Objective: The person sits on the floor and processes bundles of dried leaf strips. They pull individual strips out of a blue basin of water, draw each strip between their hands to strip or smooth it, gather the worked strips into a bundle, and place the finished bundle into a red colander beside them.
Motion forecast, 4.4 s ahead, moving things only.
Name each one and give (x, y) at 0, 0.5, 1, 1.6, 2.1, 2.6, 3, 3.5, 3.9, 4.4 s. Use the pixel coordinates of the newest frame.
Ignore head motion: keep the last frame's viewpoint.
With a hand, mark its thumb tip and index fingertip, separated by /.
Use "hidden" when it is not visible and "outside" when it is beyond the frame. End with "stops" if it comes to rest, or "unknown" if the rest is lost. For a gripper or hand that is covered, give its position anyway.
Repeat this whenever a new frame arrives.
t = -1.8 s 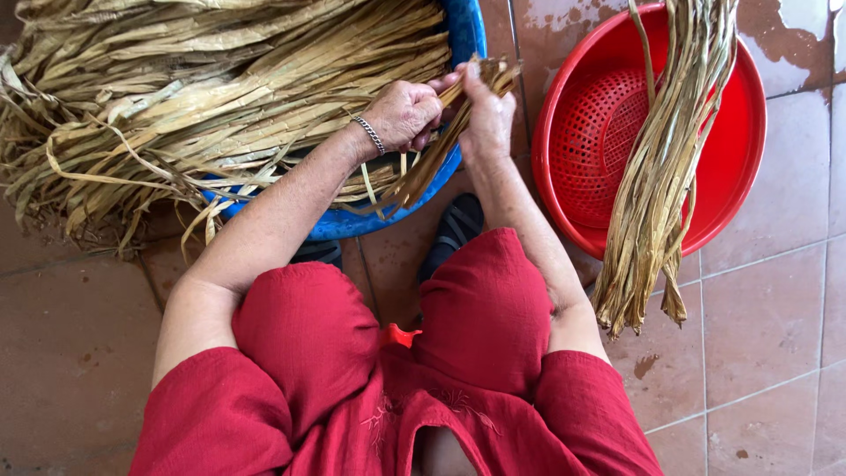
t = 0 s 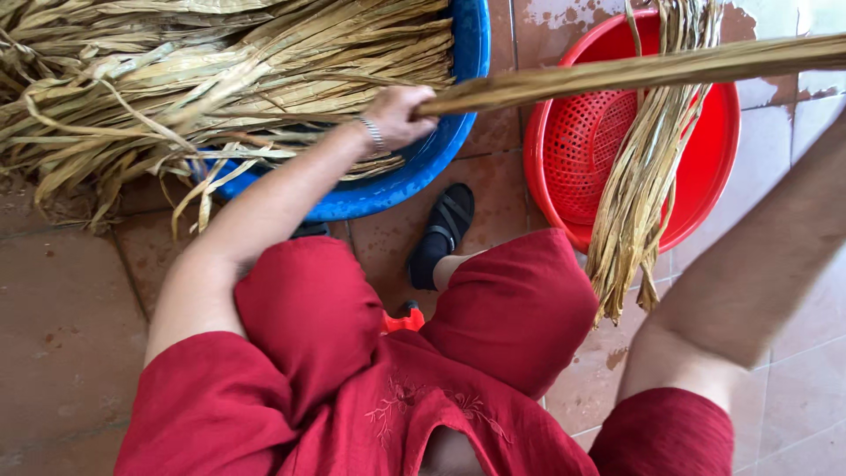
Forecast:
bundle of dried leaf strips: (621, 73) hidden hidden (361, 114) (349, 96) (448, 10) outside outside (506, 97) (729, 199)

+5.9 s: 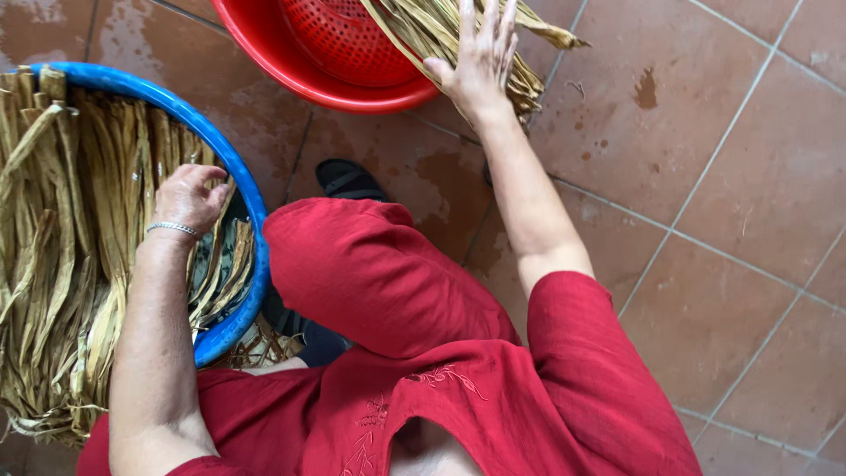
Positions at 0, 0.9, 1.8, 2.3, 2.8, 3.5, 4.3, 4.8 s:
bundle of dried leaf strips: (456, 26) (507, 13) hidden hidden hidden hidden hidden hidden
bundle of dried leaf strips: hidden hidden hidden (123, 138) (129, 100) outside (233, 59) (239, 90)
left hand: (226, 189)/(223, 177) (220, 216)/(216, 204) (238, 179)/(222, 176) (134, 149)/(123, 137) outside (185, 95)/(178, 100) (181, 253)/(180, 255) (165, 294)/(165, 299)
right hand: (428, 61)/outside outside (191, 75)/(193, 65) (114, 118)/(124, 124) outside outside outside unknown

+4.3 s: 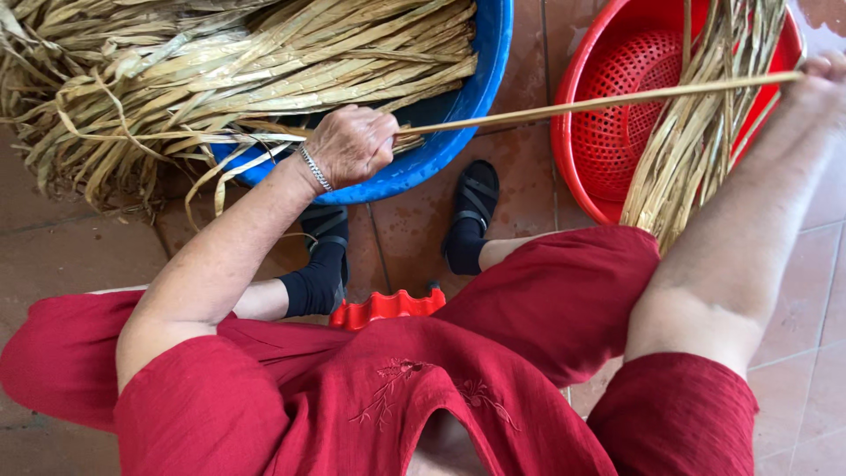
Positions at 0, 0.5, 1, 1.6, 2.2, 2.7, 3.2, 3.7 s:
bundle of dried leaf strips: (582, 104) (550, 113) (511, 104) (511, 105) (500, 57) outside (476, 38) (498, 48)
left hand: (391, 141)/(384, 139) (306, 128)/(297, 128) (385, 125)/(375, 110) (451, 65)/(448, 62) outside outside outside outside

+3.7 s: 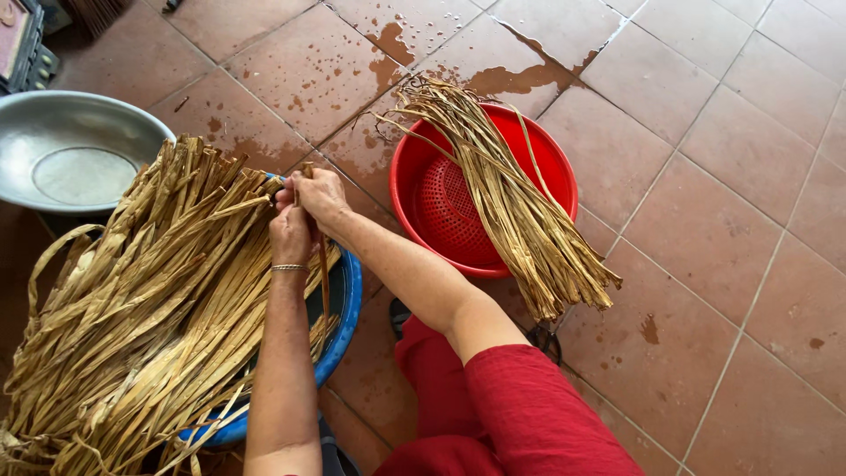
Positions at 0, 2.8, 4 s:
bundle of dried leaf strips: (319, 238) hidden (349, 216)
left hand: (296, 203)/(314, 206) (304, 283)/(304, 279) (325, 210)/(331, 207)

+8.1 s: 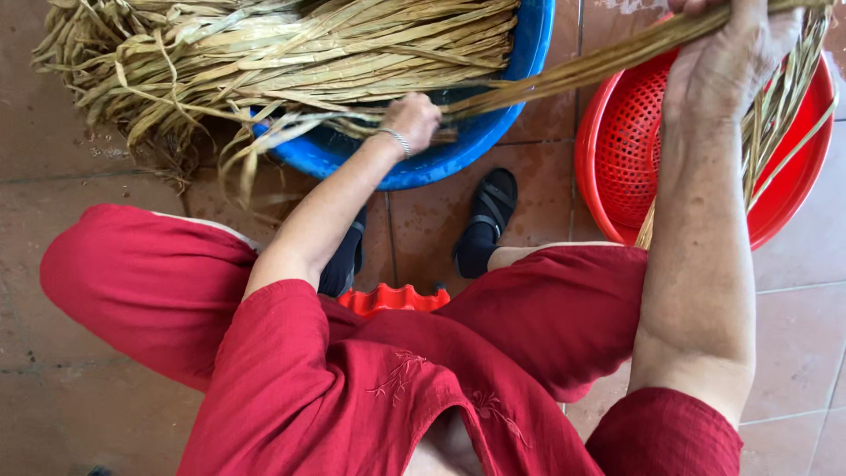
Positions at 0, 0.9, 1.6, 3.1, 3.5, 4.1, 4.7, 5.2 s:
bundle of dried leaf strips: hidden (568, 86) (553, 79) (582, 76) (532, 117) (548, 113) (544, 107) (612, 57)
left hand: (441, 107)/(440, 111) (470, 67)/(471, 68) (576, 16)/(572, 24) (355, 117)/(358, 111) (429, 78)/(437, 75) (488, 79)/(493, 65) (564, 19)/(568, 34) (554, 75)/(552, 82)

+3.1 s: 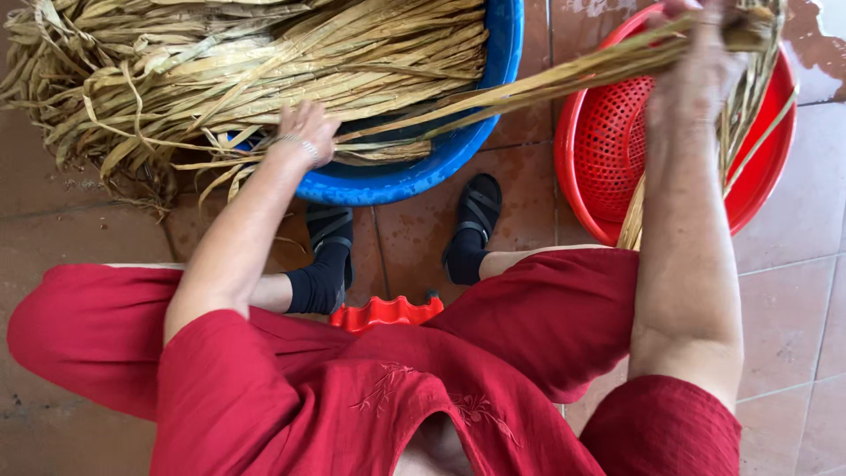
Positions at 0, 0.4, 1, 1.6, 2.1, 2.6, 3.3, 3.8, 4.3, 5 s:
bundle of dried leaf strips: (555, 82) (510, 125) (525, 121) (521, 116) (583, 65) (569, 98) (537, 87) (500, 120) (512, 122) (532, 101)
left hand: (336, 133)/(339, 127) (406, 90)/(415, 87) (465, 90)/(469, 76) (535, 32)/(539, 45) (528, 85)/(527, 92) (396, 142)/(394, 148) (368, 155)/(367, 140) (337, 34)/(334, 15) (384, 72)/(386, 70) (409, 133)/(414, 116)
right hand: (713, 0)/(714, 3) (525, 53)/(517, 50) (559, 23)/(559, 20) (552, 13)/(531, 16) outside (794, 23)/(780, 22) outside (512, 36)/(501, 40) (524, 38)/(519, 42) (550, 3)/(543, 9)

